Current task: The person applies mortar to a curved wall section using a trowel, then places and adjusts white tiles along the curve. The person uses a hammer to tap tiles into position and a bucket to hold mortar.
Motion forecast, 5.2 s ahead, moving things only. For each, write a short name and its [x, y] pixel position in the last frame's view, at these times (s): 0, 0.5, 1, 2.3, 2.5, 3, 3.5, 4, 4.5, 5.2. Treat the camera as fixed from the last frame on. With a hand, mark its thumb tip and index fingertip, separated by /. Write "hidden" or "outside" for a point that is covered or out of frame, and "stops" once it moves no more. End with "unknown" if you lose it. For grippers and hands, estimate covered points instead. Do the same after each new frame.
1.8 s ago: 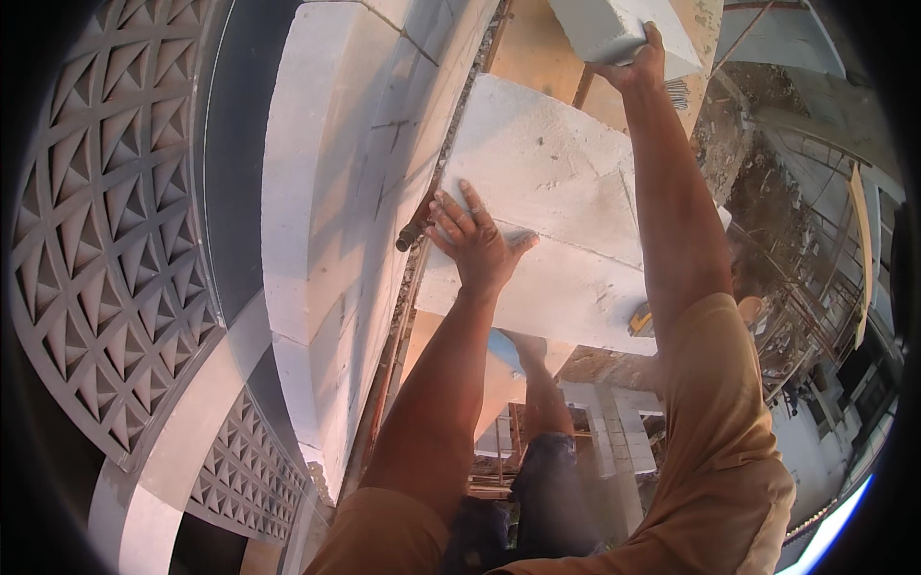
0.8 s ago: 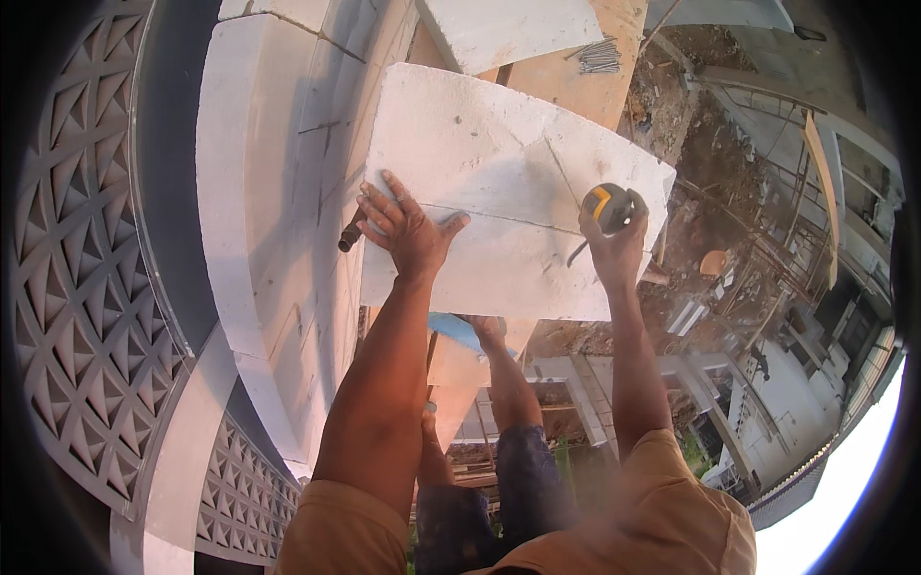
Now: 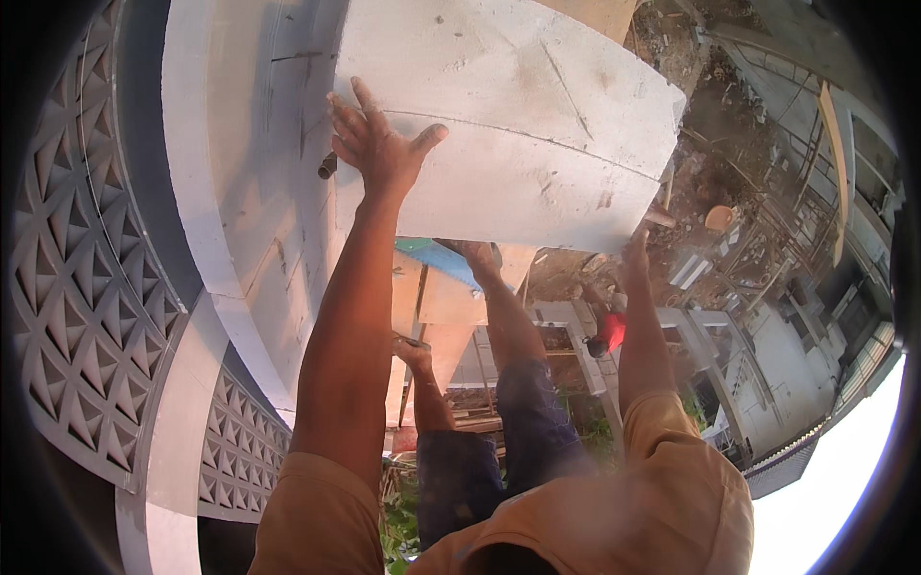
long white concrete block: [504, 184] [490, 197] [513, 208] [380, 482] [350, 505] [342, 528] [378, 538] [422, 537] [439, 522] [431, 514]
left hand: [440, 127]/[344, 90] [360, 180]/[331, 179] [387, 142]/[325, 116] [409, 452]/[409, 439] [424, 451]/[428, 440] [450, 486]/[455, 476] [421, 496]/[421, 483] [471, 498]/[455, 485] [461, 518]/[465, 508] [430, 509]/[443, 493]
right hand: [646, 228]/[640, 229] [631, 239]/[615, 238] [646, 216]/[666, 202] [522, 435]/[435, 416] [441, 480]/[344, 476] [343, 506]/[306, 508] [361, 521]/[349, 521] [393, 530]/[393, 528] [403, 485]/[404, 483] [389, 458]/[391, 455]

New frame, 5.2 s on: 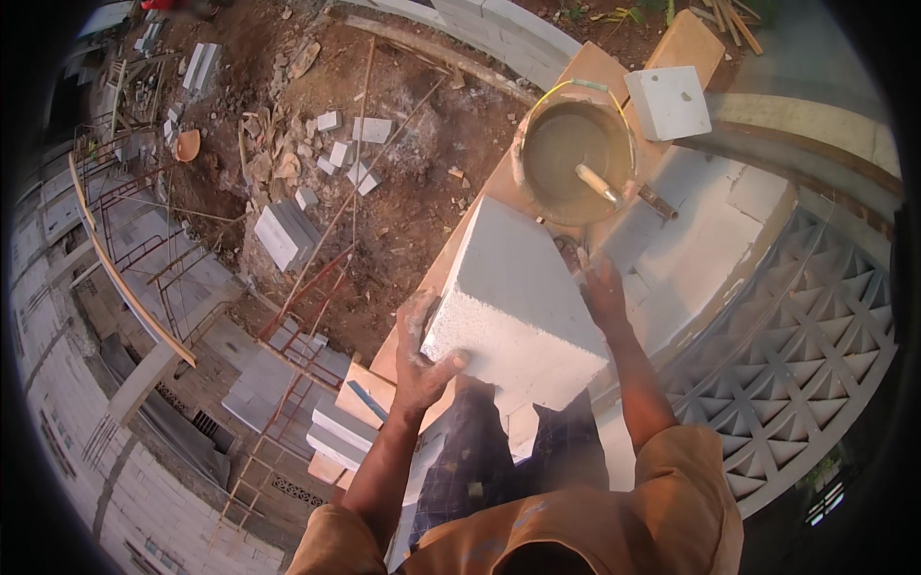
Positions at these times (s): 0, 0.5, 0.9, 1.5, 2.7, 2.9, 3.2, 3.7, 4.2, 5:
long white concrete block: [515, 309] [500, 324] [521, 326] [539, 296] [531, 295] [517, 298] [529, 294] [509, 283] [506, 295] [589, 289]
wooden-handled trowel: [591, 178] [576, 175] [653, 224] [600, 390] [623, 361] [615, 331] [620, 374] [610, 190] [592, 183] [592, 183]
left hand: [470, 361]/[427, 291] [456, 374]/[404, 299] [481, 328]/[454, 266] [443, 268]/[471, 231] [429, 271]/[460, 248] [425, 273]/[458, 251] [423, 273]/[458, 253] [397, 260]/[444, 247] [433, 217]/[466, 209] [536, 248]/[567, 255]
right hand: [583, 271]/[588, 247] [584, 196]/[594, 199] [674, 313]/[683, 303] [604, 438]/[625, 409] [618, 436]/[639, 412] [626, 443]/[620, 421] [664, 435]/[650, 430] [641, 257]/[644, 251] [550, 286]/[560, 254] [595, 444]/[660, 383]

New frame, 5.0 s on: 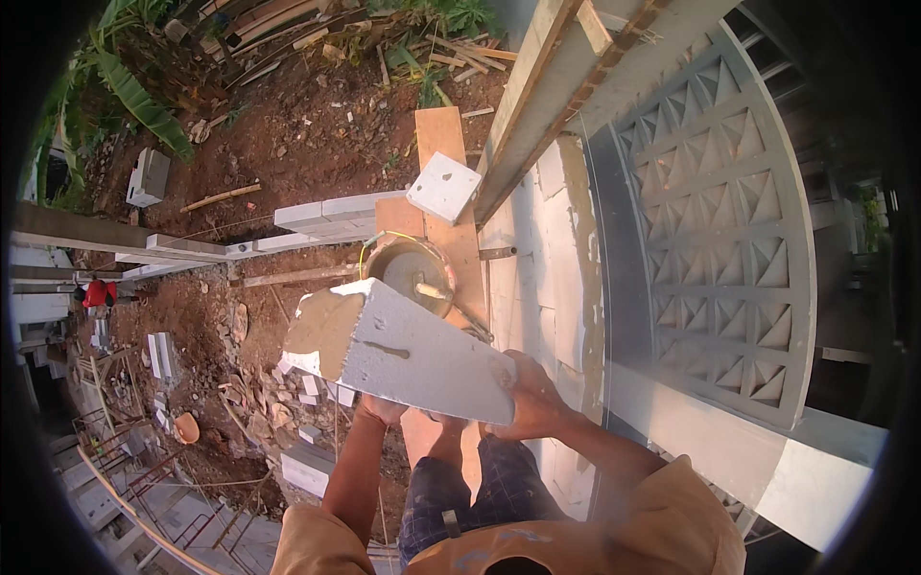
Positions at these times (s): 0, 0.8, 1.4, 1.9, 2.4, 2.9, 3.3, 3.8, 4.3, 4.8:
long white concrete block: [403, 352] [672, 336] [610, 227] [602, 216] [602, 219] [604, 229] [603, 228] [603, 251] [597, 220] [584, 222]
left hand: [372, 354]/[402, 345] [306, 449]/[308, 454] [302, 500]/[302, 503] [313, 506]/[313, 510] [366, 425]/[362, 427] [442, 371]/[439, 369] [488, 320]/[478, 315] [612, 224]/[578, 208] [604, 227]/[573, 214] [594, 226]/[576, 216]
right hand: [492, 432]/[493, 365] [670, 355]/[698, 305] [607, 223]/[629, 189] [600, 211]/[620, 176] [597, 207]/[617, 175] [591, 203]/[612, 172] [632, 224]/[654, 216] [621, 283]/[632, 290] [656, 314]/[654, 314] [632, 347]/[618, 335]

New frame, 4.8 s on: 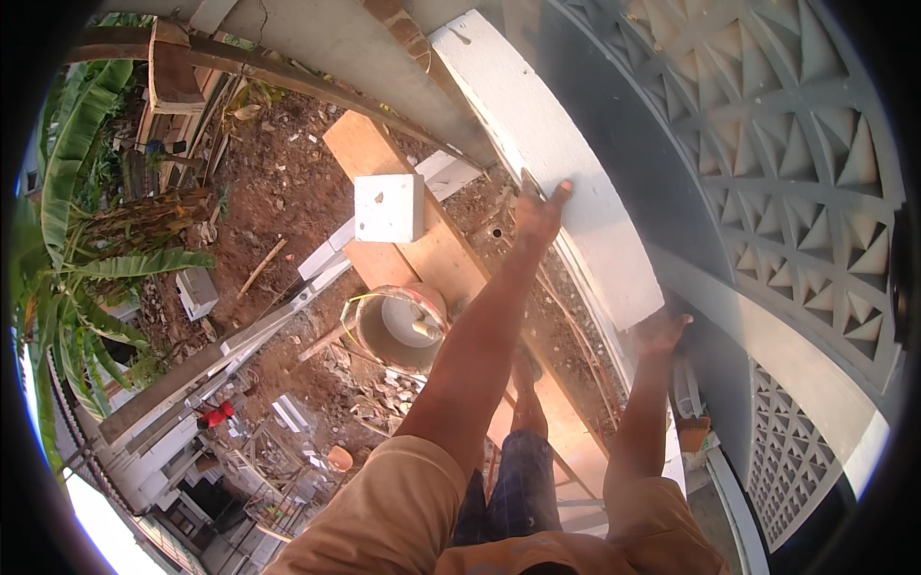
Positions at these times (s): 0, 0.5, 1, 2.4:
long white concrete block: [558, 170] [552, 171] [586, 192] [583, 199]
right hand: [683, 309]/[663, 292] [684, 299]/[651, 283] [666, 275]/[640, 264] [663, 257]/[653, 280]

